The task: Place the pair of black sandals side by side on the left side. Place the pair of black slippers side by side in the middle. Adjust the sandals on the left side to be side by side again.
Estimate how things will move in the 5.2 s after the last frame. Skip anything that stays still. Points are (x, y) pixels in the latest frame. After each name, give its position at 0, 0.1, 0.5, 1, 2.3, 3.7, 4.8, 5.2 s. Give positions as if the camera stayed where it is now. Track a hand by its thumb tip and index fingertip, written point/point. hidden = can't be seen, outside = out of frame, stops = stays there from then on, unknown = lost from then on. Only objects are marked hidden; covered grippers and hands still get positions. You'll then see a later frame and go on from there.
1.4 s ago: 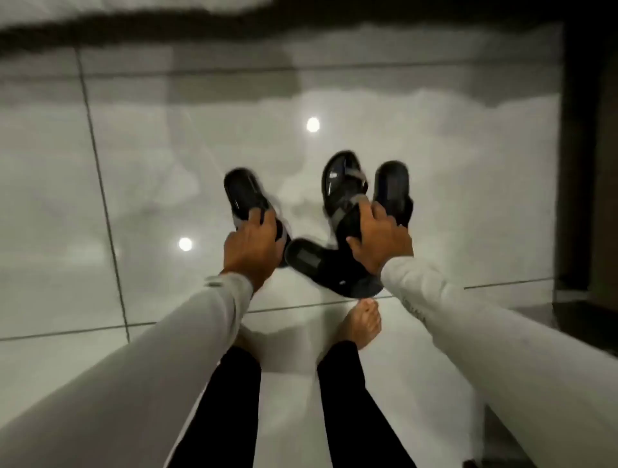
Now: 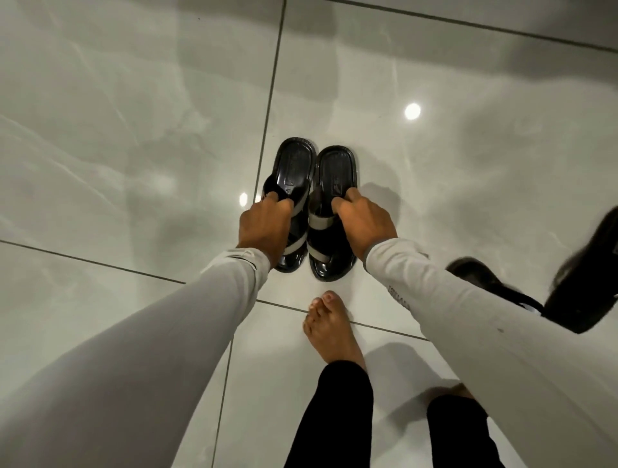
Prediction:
black sandal with grey straps: (289, 203) (285, 205) (283, 205) (279, 211) stops
plain black slipper: (494, 288) (494, 288) (494, 288) (497, 304) (463, 225) outside outside outside
plain black slipper: (591, 275) (591, 275) (591, 275) (607, 263) (516, 240) outside outside outside
left hand: (279, 218)/(281, 211) (278, 219)/(280, 213) (315, 228)/(315, 212) (544, 348)/(528, 317) (481, 270)/(483, 234) outside (521, 218)/(500, 150) (295, 230)/(280, 204)
right hand: (350, 222)/(342, 207) (347, 221)/(338, 206) (387, 240)/(375, 213) (612, 312)/outside (537, 298)/(533, 256) outside outside (362, 232)/(337, 188)

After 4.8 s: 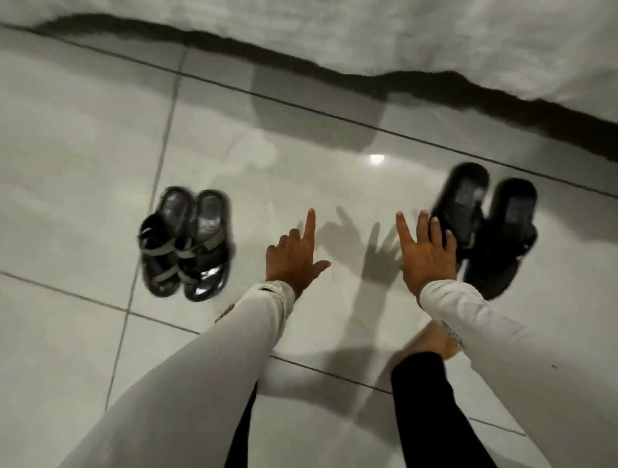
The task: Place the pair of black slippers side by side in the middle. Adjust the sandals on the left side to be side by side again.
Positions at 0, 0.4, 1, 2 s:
black sandal with grey straps: (165, 241) (172, 239) (210, 185) (228, 155)
black sandal with grey straps: (207, 245) (207, 245) (249, 198) (262, 164)
left hand: (328, 261)/(309, 208) (161, 256)/(154, 234) (208, 194)/(212, 188) (215, 150)/(220, 148)
right hand: (413, 261)/(404, 213) (218, 262)/(202, 225) (246, 202)/(249, 190) (254, 165)/(258, 154)

